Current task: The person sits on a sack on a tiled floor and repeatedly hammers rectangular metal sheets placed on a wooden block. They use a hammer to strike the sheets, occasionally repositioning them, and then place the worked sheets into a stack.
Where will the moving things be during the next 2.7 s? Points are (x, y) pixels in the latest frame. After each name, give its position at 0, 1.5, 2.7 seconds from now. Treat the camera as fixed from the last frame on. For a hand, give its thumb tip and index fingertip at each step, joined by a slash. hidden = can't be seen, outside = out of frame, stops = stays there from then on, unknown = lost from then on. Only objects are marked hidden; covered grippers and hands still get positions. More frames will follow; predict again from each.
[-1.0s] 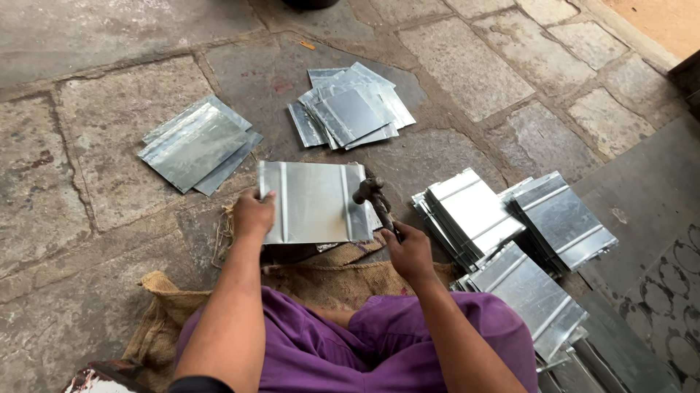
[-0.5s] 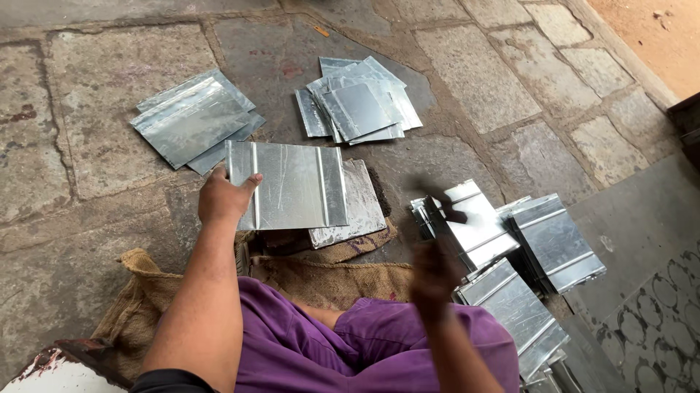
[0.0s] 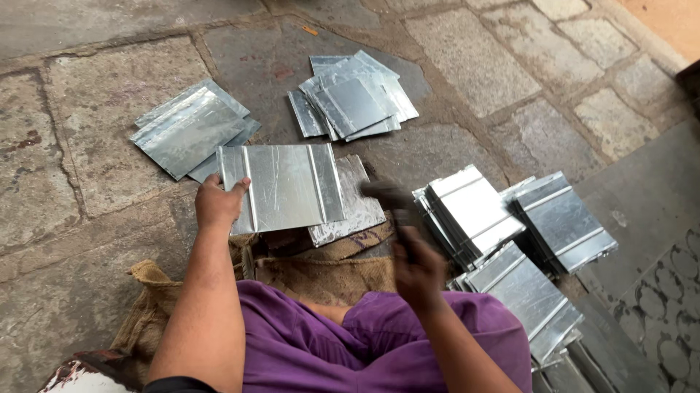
dark-handled hammer: (398, 216) (364, 217) (388, 195)
right hand: (395, 245)/(396, 230) (374, 239)/(377, 225) (389, 227)/(389, 221)

